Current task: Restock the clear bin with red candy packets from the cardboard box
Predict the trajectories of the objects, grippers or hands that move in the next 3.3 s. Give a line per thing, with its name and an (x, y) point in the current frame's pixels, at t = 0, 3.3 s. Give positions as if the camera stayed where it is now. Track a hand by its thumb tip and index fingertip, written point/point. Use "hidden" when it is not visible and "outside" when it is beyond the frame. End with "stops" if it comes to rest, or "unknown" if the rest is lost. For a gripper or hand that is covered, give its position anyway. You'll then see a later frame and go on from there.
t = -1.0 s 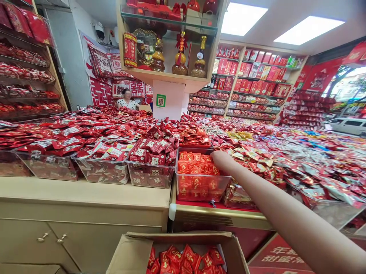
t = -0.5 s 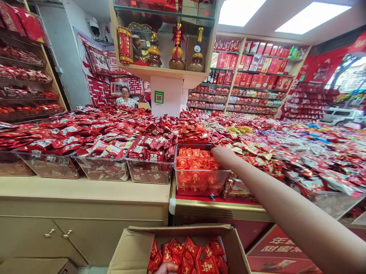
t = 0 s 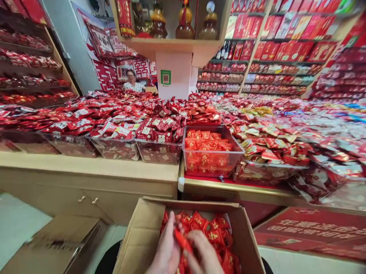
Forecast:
small bunch of red candy packets: (182, 241) (187, 255)
right hand: (188, 246)/(185, 238) (204, 262)/(201, 268)

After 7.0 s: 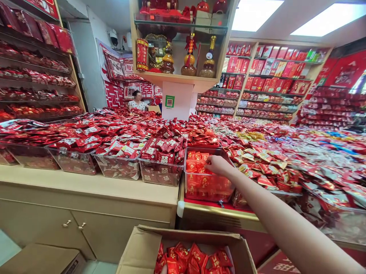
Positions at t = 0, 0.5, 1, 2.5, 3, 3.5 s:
red candy packet: hidden hidden hidden (200, 237) (216, 166) hidden
right hand: (207, 167)/(207, 167) (203, 166)/(202, 165) (214, 170)/(217, 170) (206, 236)/(208, 240) (218, 160)/(215, 158) (215, 170)/(211, 169)

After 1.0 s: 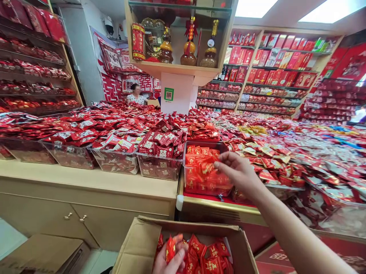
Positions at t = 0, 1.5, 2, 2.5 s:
red candy packet: hidden (198, 230) (215, 160) hidden
right hand: (213, 163)/(217, 164) (205, 230)/(206, 233) (218, 154)/(215, 152) (215, 164)/(210, 163)

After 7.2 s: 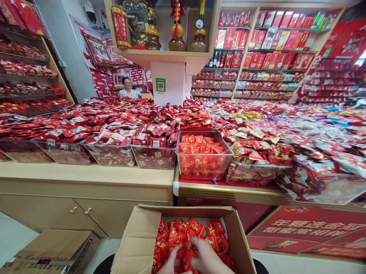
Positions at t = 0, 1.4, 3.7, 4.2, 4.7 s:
small bunch of red candy packets: hidden (170, 261) hidden (169, 244) (182, 257)
left hand: (187, 273)/(187, 246) (177, 245)/(180, 246) unknown
right hand: (195, 261)/(188, 253) (184, 246)/(186, 254) (215, 152)/(212, 155) (214, 147)/(212, 148) (183, 242)/(187, 250)

